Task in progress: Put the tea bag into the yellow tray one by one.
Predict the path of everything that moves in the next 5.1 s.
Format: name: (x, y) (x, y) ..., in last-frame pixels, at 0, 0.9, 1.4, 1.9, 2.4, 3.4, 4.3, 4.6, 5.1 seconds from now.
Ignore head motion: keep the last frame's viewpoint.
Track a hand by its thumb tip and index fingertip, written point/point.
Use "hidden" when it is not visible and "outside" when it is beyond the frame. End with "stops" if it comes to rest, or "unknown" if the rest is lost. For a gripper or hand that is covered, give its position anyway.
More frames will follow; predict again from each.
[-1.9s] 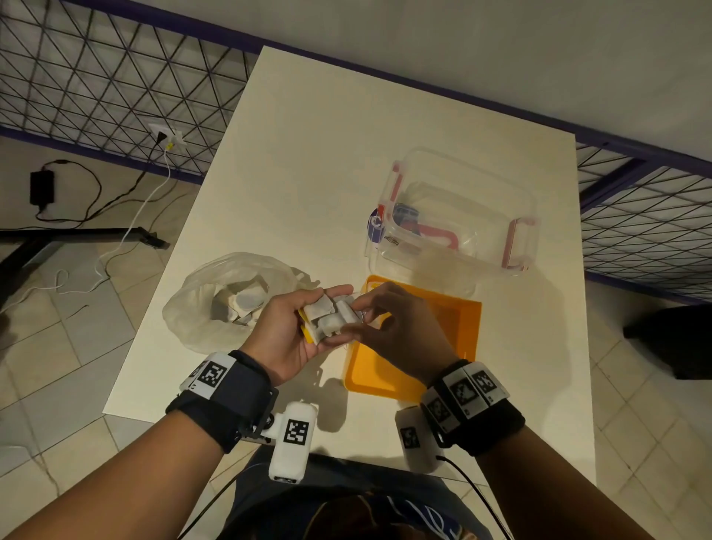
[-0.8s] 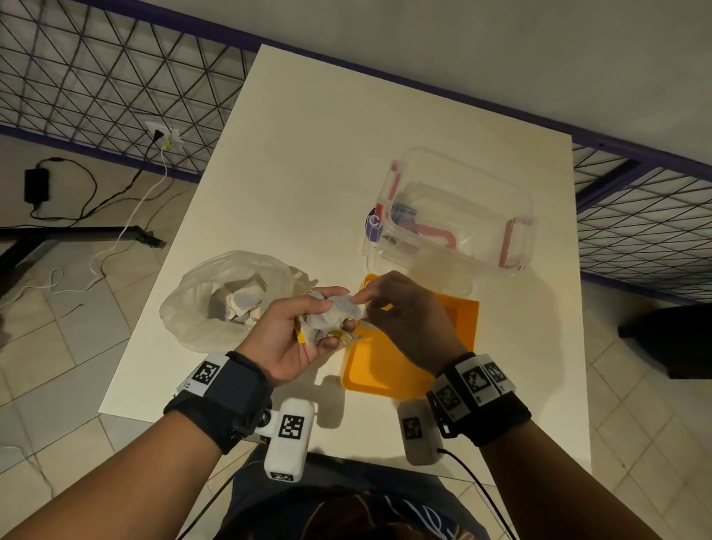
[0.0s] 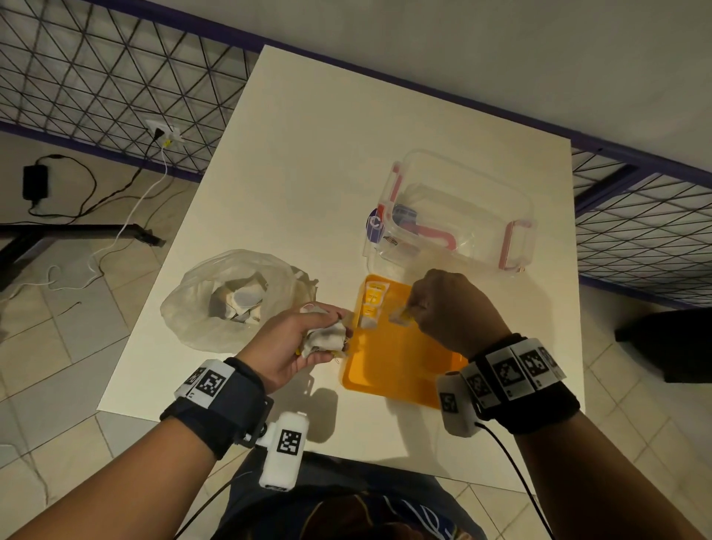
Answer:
bunch of tea bags: (324, 336) (322, 345) (323, 345) (326, 342) (336, 335) (328, 346) stops
tea bag with yellow tag: (400, 316) (372, 344) (366, 334) (365, 332) (365, 332) (365, 332) (365, 332) hidden hidden
tea bag with yellow tag: hidden hidden hidden hidden hidden (383, 316) (376, 363) (364, 351) (365, 338)
left hand: (334, 317)/(346, 317) (331, 327)/(341, 324) (334, 325)/(343, 322) (336, 323)/(347, 320) (341, 308)/(362, 316) (331, 322)/(350, 321) (327, 326)/(346, 326) stops
right hand: (411, 304)/(408, 308) (380, 342)/(372, 339) (369, 325)/(373, 325) (375, 310)/(383, 304) (360, 346)/(355, 331) (399, 305)/(395, 299) (380, 351)/(377, 354) (368, 331)/(359, 334) (370, 321)/(362, 318)

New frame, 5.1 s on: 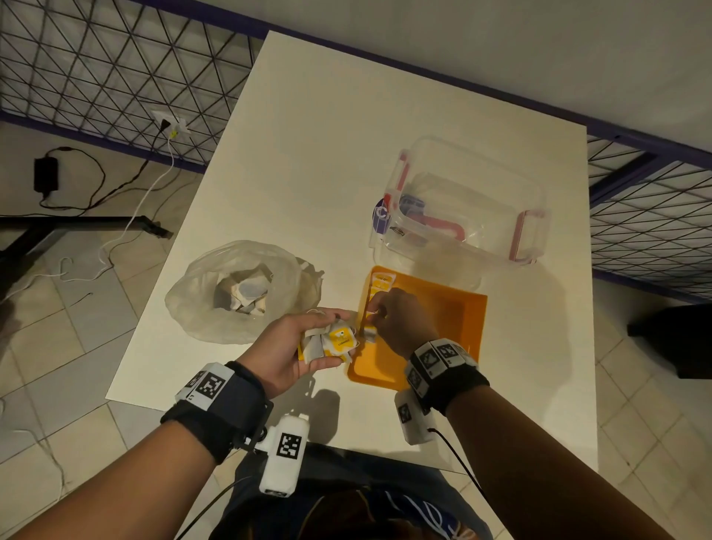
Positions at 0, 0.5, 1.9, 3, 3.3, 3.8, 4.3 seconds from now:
bunch of tea bags: (329, 342) (332, 331) (325, 342) (336, 335) (334, 330) (334, 327) (322, 323)
tea bag with yellow tag: hidden (351, 321) (368, 358) hidden hidden hidden hidden
tea bag with yellow tag: hidden hidden hidden hidden (351, 324) (352, 326) (356, 307)
left hand: (329, 317)/(348, 315) (334, 311)/(356, 299) (331, 335)/(345, 314) (332, 322)/(345, 310) (335, 320)/(349, 306) (346, 326)/(349, 311) (345, 329)/(341, 310)
right hand: (376, 313)/(368, 310) (352, 326)/(369, 322) (379, 337)/(371, 339) (356, 327)/(360, 312) (358, 330)/(361, 314) (358, 324)/(364, 327) (378, 306)/(379, 303)

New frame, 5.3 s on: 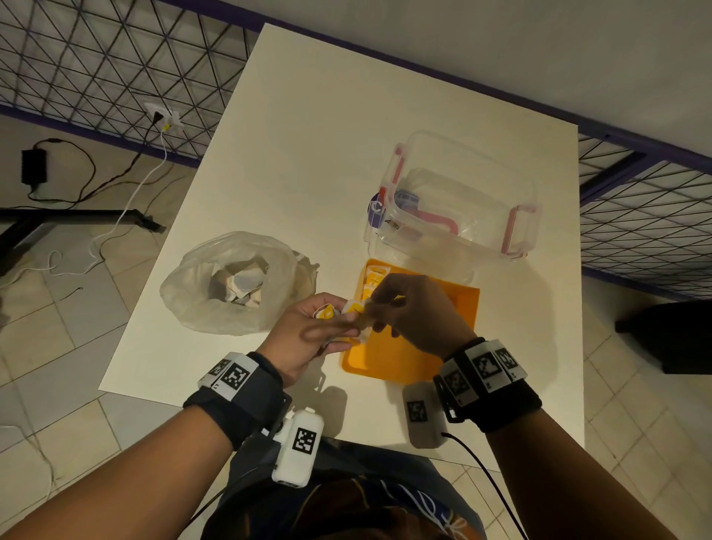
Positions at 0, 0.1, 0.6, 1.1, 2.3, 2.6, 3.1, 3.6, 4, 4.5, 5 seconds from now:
bunch of tea bags: (328, 315) (325, 312) (320, 310) (318, 311) (313, 321) (313, 331) (319, 336) (316, 342) (320, 331) (326, 330) (328, 318)
tea bag with yellow tag: (365, 315) (369, 316) (366, 351) (361, 343) (358, 344) hidden hidden hidden hidden hidden hidden
tea bag with yellow tag: hidden (348, 306) (337, 307) (331, 309) (381, 313) (362, 353) (356, 353) (358, 348) stops
left hand: (356, 315)/(354, 308) (347, 310)/(344, 305) (334, 309)/(330, 305) (328, 312)/(329, 307) (339, 322)/(344, 317) (339, 335)/(342, 330) (342, 344)/(343, 338) (322, 331)/(341, 323) (322, 305)/(347, 308) (318, 287)/(356, 302) (335, 307)/(332, 310)
right hand: (367, 304)/(371, 307) (376, 297)/(379, 297) (367, 334)/(366, 335) (366, 321)/(361, 320) (384, 298)/(387, 303) (367, 336)/(364, 339) (353, 349)/(369, 329) (355, 342)/(378, 320) (360, 312)/(370, 301) (334, 320)/(340, 312) (353, 305)/(350, 310)

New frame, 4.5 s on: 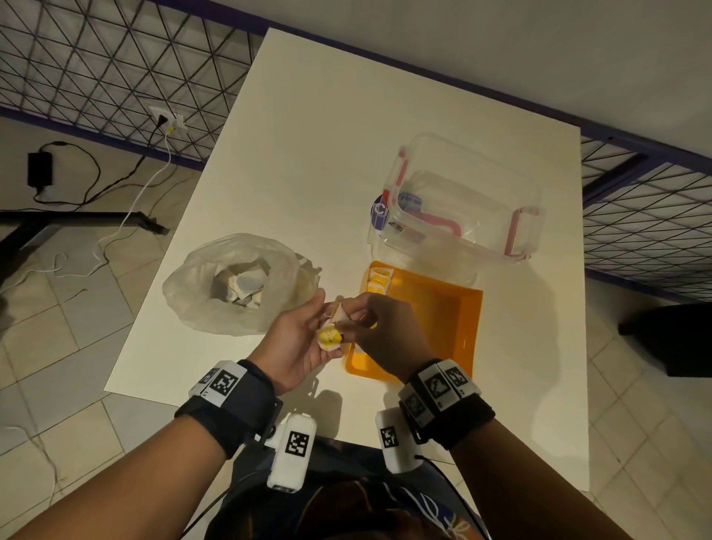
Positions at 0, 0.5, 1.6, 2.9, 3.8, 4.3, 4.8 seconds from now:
tea bag with yellow tag: hidden (345, 312) (390, 319) (360, 355) hidden hidden hidden
tea bag with yellow tag: hidden hidden (314, 344) (321, 344) (338, 338) (332, 338) (375, 318)
left hand: (323, 289)/(360, 304) (339, 308)/(336, 311) (332, 314)/(344, 326) (324, 307)/(344, 327) (314, 277)/(350, 301) (339, 325)/(343, 327) (328, 322)/(339, 337)
right hand: (338, 321)/(344, 313) (357, 307)/(354, 311) (389, 305)/(397, 307) (371, 320)/(372, 312) (331, 341)/(323, 332) (336, 337)/(337, 326) (370, 308)/(378, 307)

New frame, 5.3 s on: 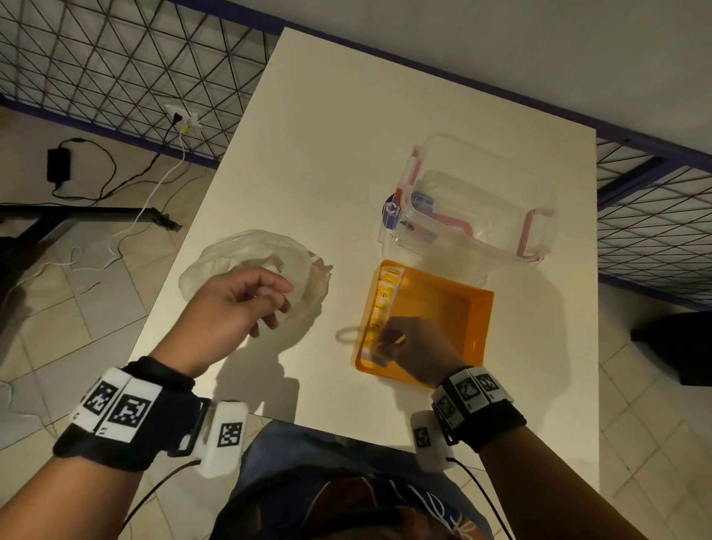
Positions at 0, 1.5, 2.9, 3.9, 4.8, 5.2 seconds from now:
translucent plastic bag: (254, 273) (267, 271) (246, 278) (275, 279) stops
bunch of tea bags: hidden hidden hidden (350, 277) (356, 288) (362, 299)
left hand: (273, 300)/(289, 293) (295, 303)/(300, 264) (282, 291)/(305, 280) (357, 270)/(366, 258) (367, 263)/(374, 272) (374, 275)/(382, 281)
right hand: (383, 347)/(380, 345) (291, 281)/(319, 257) (311, 276)/(311, 252) (366, 287)/(371, 260) (388, 281)/(377, 261) (395, 297)/(380, 284)

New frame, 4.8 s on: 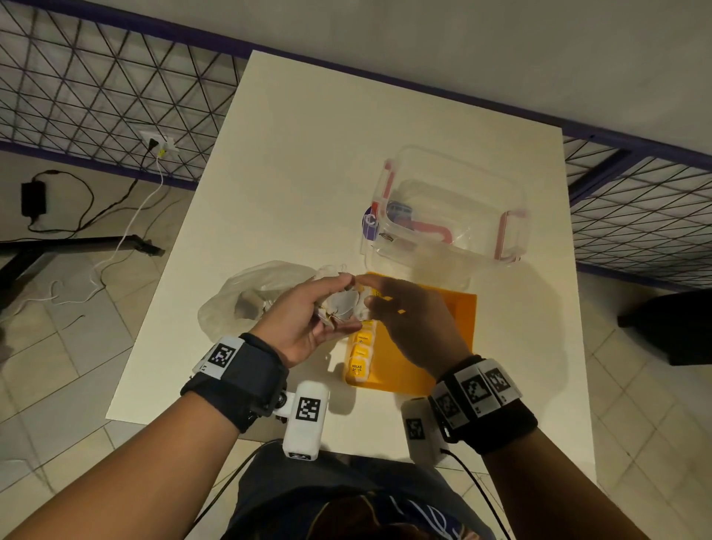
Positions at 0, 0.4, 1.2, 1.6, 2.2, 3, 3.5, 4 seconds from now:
bunch of tea bags: (339, 304) (346, 314) (333, 318) (331, 324) (329, 325) (357, 340) (352, 335) (350, 335)
tea bag with yellow tag: hidden hidden (414, 287) (405, 302) (391, 291) hidden hidden hidden
tea bag with yellow tag: hidden hidden hidden hidden hidden (361, 315) (372, 306) (370, 319)
left hand: (348, 279)/(356, 286) (356, 289)/(365, 294) (350, 304)/(352, 302) (348, 311)/(349, 308) (347, 315)/(349, 311) (378, 332)/(384, 326) (371, 311)/(382, 306) (365, 315)/(371, 315)
right hand: (369, 295)/(357, 276) (378, 310)/(362, 298) (412, 291)/(413, 291) (409, 300)/(404, 303) (396, 284)/(398, 286) (371, 298)/(371, 291) (383, 302)/(385, 293) (378, 313)/(376, 309)

